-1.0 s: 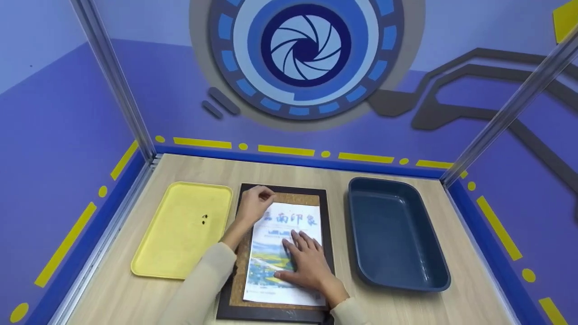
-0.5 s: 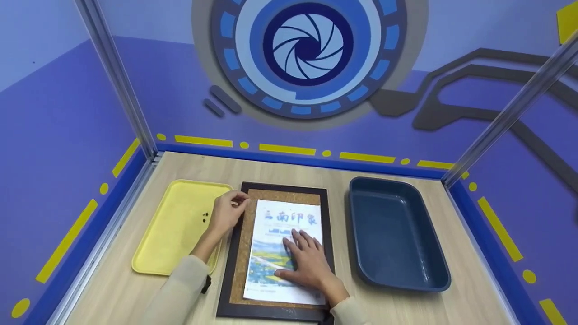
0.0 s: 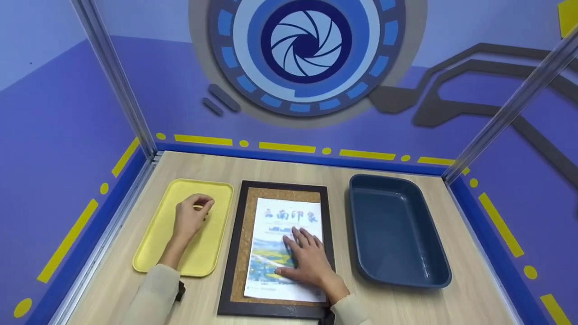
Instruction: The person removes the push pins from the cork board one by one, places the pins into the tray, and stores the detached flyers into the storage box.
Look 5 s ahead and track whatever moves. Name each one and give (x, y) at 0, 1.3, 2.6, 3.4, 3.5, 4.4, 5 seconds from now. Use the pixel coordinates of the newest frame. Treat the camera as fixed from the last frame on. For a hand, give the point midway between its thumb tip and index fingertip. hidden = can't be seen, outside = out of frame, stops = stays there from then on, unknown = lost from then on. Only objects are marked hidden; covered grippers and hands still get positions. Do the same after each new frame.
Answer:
small push pin: (212, 202) (201, 215) stops
white flyer with landscape picture: (285, 247) (285, 247) (285, 247) (287, 249) (284, 249) (278, 238) (285, 223)
left hand: (217, 203) (205, 216) (263, 215) (261, 221) (261, 223) (255, 217) (257, 203)
right hand: (283, 255) (284, 255) (300, 235) (316, 232) (316, 232) (318, 229) (320, 224)

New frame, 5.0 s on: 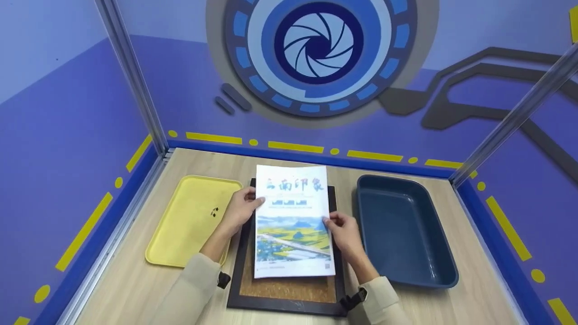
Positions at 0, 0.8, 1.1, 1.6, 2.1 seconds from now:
white flyer with landscape picture: (294, 220) (353, 197) (374, 197) (397, 205) (406, 222)
left hand: (267, 200) (322, 176) (338, 185) (361, 191) (372, 205)
right hand: (328, 222) (387, 201) (408, 200) (429, 208) (435, 225)

